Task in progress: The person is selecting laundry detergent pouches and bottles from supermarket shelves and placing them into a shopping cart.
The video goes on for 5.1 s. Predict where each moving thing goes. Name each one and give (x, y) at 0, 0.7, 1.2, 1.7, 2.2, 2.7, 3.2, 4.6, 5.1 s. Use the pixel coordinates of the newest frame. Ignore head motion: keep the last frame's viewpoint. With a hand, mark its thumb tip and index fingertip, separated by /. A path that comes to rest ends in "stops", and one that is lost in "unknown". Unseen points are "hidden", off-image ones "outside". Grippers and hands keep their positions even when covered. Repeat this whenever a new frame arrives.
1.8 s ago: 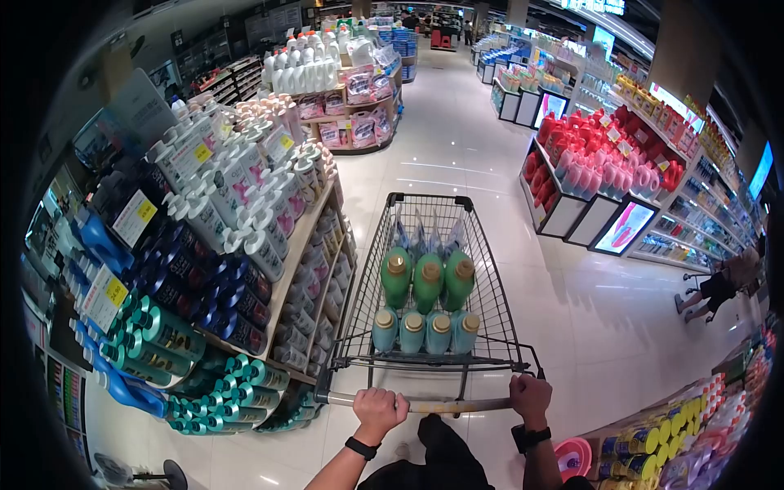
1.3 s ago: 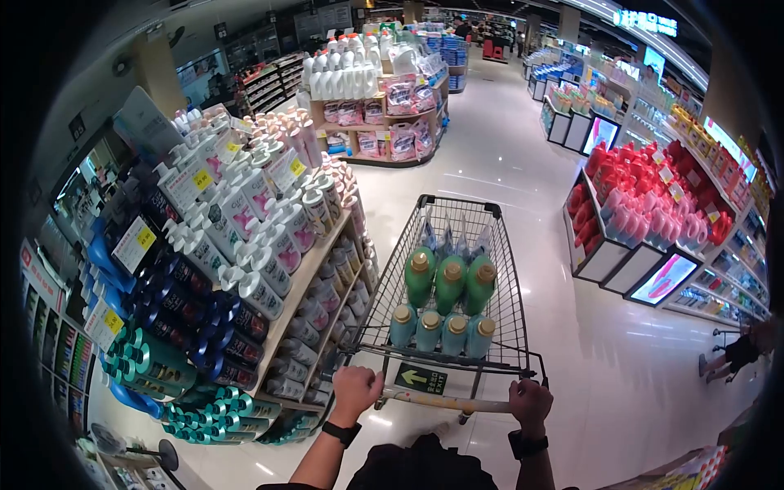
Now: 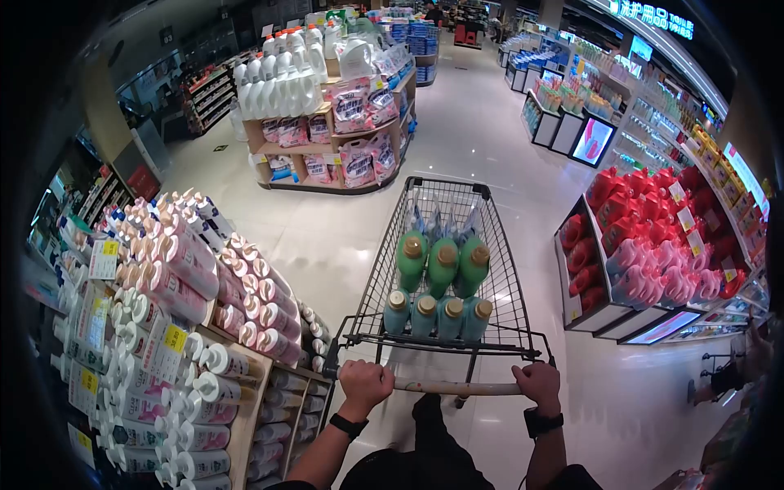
metal shopping cart: (441, 279) (463, 182) (463, 140) (474, 117) (481, 101) (482, 89) (481, 79) (470, 63) (466, 57)
left hand: (384, 368)/(379, 378) (425, 238)/(422, 246) (439, 177)/(438, 181) (461, 142)/(459, 146) (474, 119)/(473, 121) (481, 102)/(479, 105) (486, 90)/(484, 93) (482, 71)/(482, 73) (477, 65)/(477, 66)
right hand: (516, 369)/(523, 379) (523, 249)/(533, 264) (520, 190)/(528, 201) (525, 154)/(531, 162) (526, 131)/(531, 136) (525, 112)/(528, 115) (523, 98)/(526, 101) (503, 73)/(506, 74) (493, 65)/(495, 67)

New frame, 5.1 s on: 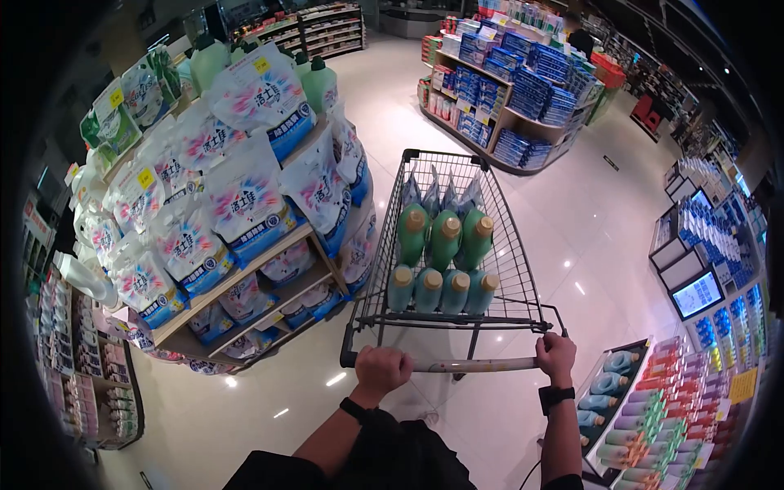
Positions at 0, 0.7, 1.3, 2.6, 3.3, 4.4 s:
metal shopping cart: (446, 251) (467, 168) (462, 124) (418, 86) (399, 65) (358, 53)
left hand: (405, 351)/(397, 360) (472, 238)/(464, 246) (480, 176)/(478, 182) (437, 111)/(437, 114) (414, 86)/(415, 89) (380, 58)/(381, 60)
right hand: (541, 335)/(544, 344) (557, 222)/(563, 228) (546, 162)/(552, 168) (486, 97)/(492, 101) (456, 73)/(460, 75) (409, 49)/(412, 51)

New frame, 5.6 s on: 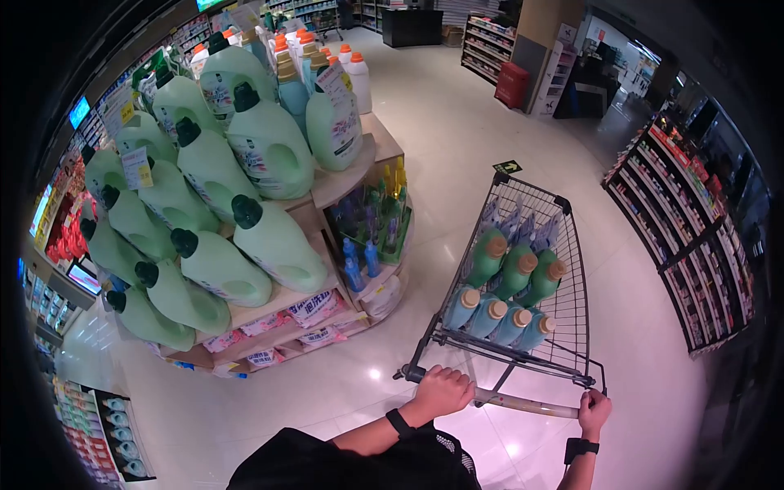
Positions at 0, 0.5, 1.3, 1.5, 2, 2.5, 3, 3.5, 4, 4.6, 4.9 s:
metal shopping cart: (512, 288) (563, 290) (513, 256) (434, 206) (434, 177) (455, 157) (462, 143) (455, 139) (465, 140) stops
left hand: (470, 384)/(457, 390) (543, 369)/(532, 373) (430, 298)/(421, 300) (349, 241)/(343, 241) (354, 208)/(355, 207) (396, 190)/(394, 187) (426, 172)/(420, 172) (431, 168)/(427, 167) (431, 154)/(437, 153) (433, 170)/(447, 162) (426, 145)/(428, 151)
right hand: (586, 395)/(588, 403) (622, 372)/(621, 382) (548, 377)/(544, 391) (451, 296)/(448, 307) (470, 244)/(471, 254) (505, 202)/(507, 209) (518, 174)/(520, 179) (459, 165)/(463, 171) (477, 169)/(481, 174) (458, 140)/(462, 147) (453, 154)/(459, 161)

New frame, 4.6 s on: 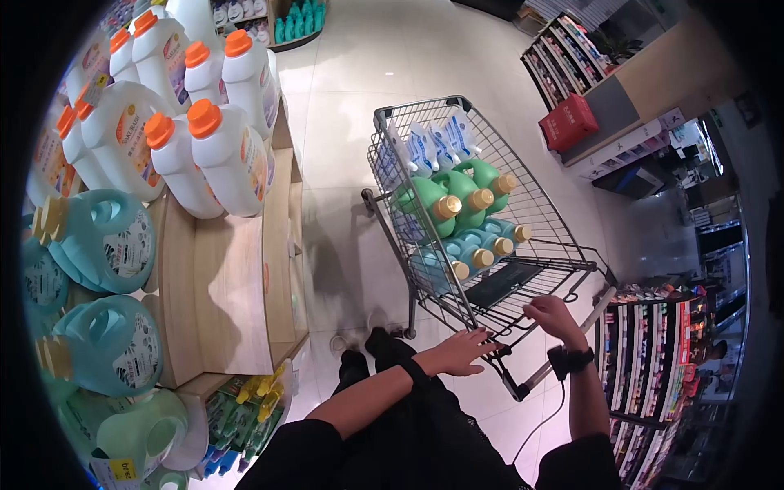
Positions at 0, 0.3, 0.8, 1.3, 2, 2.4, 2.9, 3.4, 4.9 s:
metal shopping cart: (478, 233) (464, 213) stops
blue detergent bottle with gold cap: (437, 268) (437, 268) (436, 281) (456, 263) (473, 237) (319, 263) (239, 388) (234, 380) (210, 383)
left hand: (477, 369)/(499, 344) (442, 310)/(439, 309) (393, 284)/(390, 288) (419, 254)/(417, 250) (479, 263)/(474, 253) (331, 301)/(328, 304) (258, 410)/(263, 414) (257, 396)/(256, 391) (249, 405)/(237, 400)
right hand: (525, 307)/(529, 315) (457, 262)/(464, 264) (426, 269)/(429, 274) (454, 257)/(457, 266) (499, 240)/(487, 241) (347, 290)/(338, 284) (329, 358)/(322, 351) (287, 407)/(263, 390) (187, 375)/(188, 367)

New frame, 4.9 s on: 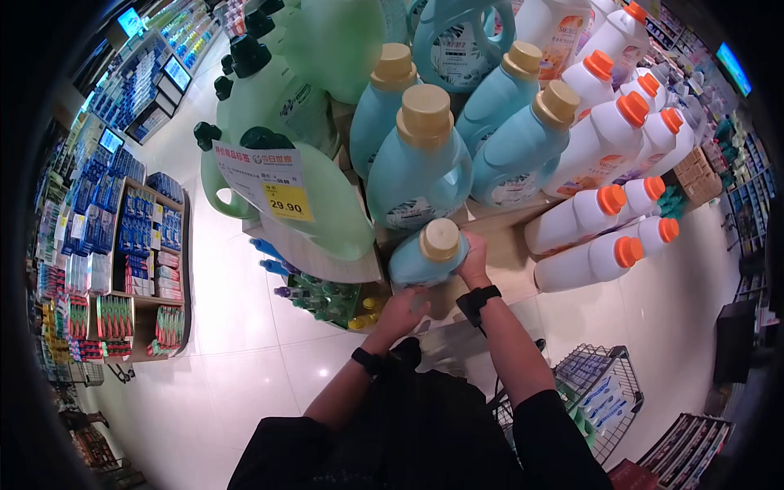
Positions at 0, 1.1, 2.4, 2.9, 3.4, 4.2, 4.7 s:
blue detergent bottle with gold cap: (428, 258) (441, 235) stops
blue detergent bottle with gold cap: (533, 433) (533, 433) (590, 454) (589, 353) (514, 273) (524, 278) (523, 252)
left hand: (428, 305)/(423, 290) (541, 371)/(536, 368) (575, 394)/(573, 389) (552, 379)/(558, 365) (501, 307)/(495, 297) (497, 314)/(489, 298) (508, 294)/(501, 287)
right hand: (443, 242)/(450, 242) (582, 431)/(576, 436) (584, 467)/(586, 468) (562, 366)/(574, 374) (509, 295)/(518, 304) (545, 278)/(543, 266) (535, 273)/(555, 251)

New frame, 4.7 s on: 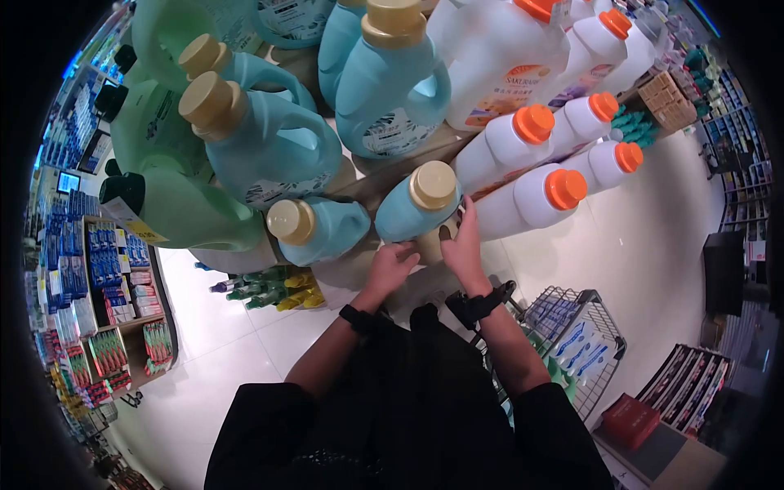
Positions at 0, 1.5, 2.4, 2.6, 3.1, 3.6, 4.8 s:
blue detergent bottle with gold cap: (416, 206) (379, 143) stops
blue detergent bottle with gold cap: (532, 399) (532, 399) (547, 411) (548, 407) (552, 411) (559, 447) (591, 397)
left hand: (416, 254)/(411, 246) (535, 369)/(531, 370) (556, 437)/(554, 431) (562, 421)/(560, 416) (565, 418)/(565, 413) (574, 436)/(579, 440) (634, 399)/(632, 394)
right hand: (444, 226)/(465, 195) (557, 401)/(553, 401) (558, 424)/(554, 431) (560, 420)/(553, 427) (566, 426)/(553, 432) (591, 467)/(580, 474) (605, 473)/(610, 447)

